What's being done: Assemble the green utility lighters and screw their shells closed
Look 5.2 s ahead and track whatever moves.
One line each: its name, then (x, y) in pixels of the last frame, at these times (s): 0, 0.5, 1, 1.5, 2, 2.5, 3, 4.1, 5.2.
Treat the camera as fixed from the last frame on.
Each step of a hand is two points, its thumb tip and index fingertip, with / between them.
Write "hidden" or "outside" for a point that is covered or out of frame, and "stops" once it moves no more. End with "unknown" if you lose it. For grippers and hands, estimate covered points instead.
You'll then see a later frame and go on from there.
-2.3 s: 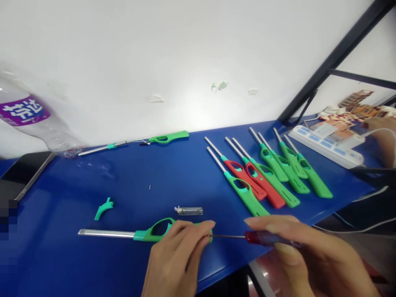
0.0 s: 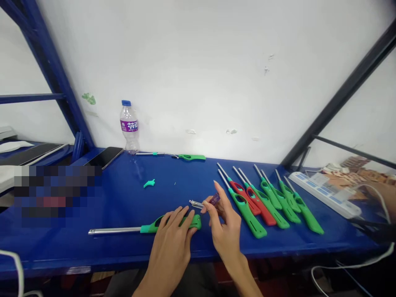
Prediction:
green utility lighter: (158, 224) (153, 224) (144, 231) stops
small red-handled screwdriver: (212, 201) (208, 203) (199, 209) (193, 203) (198, 205) (202, 202) (201, 203) (198, 203) (205, 200)
left hand: (190, 225)/(196, 212) (178, 228)/(192, 216) (174, 229)/(185, 222) (174, 227)/(188, 221) stops
right hand: (209, 204)/(212, 184) (206, 206)/(204, 187) (187, 210)/(192, 198) (194, 205)/(187, 201) (192, 205)/(192, 195) (205, 196)/(205, 187) (196, 201)/(193, 194) (201, 198)/(195, 184) (199, 199)/(197, 190)

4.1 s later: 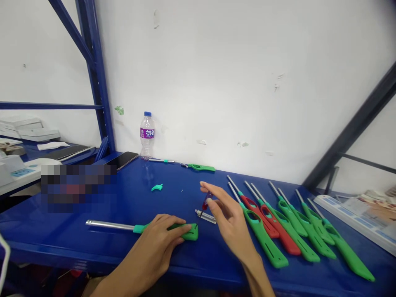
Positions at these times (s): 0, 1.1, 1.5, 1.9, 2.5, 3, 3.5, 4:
small red-handled screwdriver: (205, 205) (212, 203) (212, 201) (210, 205) (212, 203) (213, 203) (202, 204) (190, 217)
left hand: (179, 234)/(194, 230) (179, 234)/(194, 229) (180, 234)/(195, 228) (179, 233)/(195, 229) (180, 234)/(195, 229) (180, 234)/(194, 229) (179, 234)/(193, 230) (172, 234)/(181, 241)
right hand: (208, 200)/(203, 185) (206, 202)/(204, 192) (207, 201)/(206, 186) (211, 198)/(207, 182) (207, 202)/(204, 188) (208, 200)/(207, 187) (206, 200)/(202, 199) (191, 216)/(188, 216)

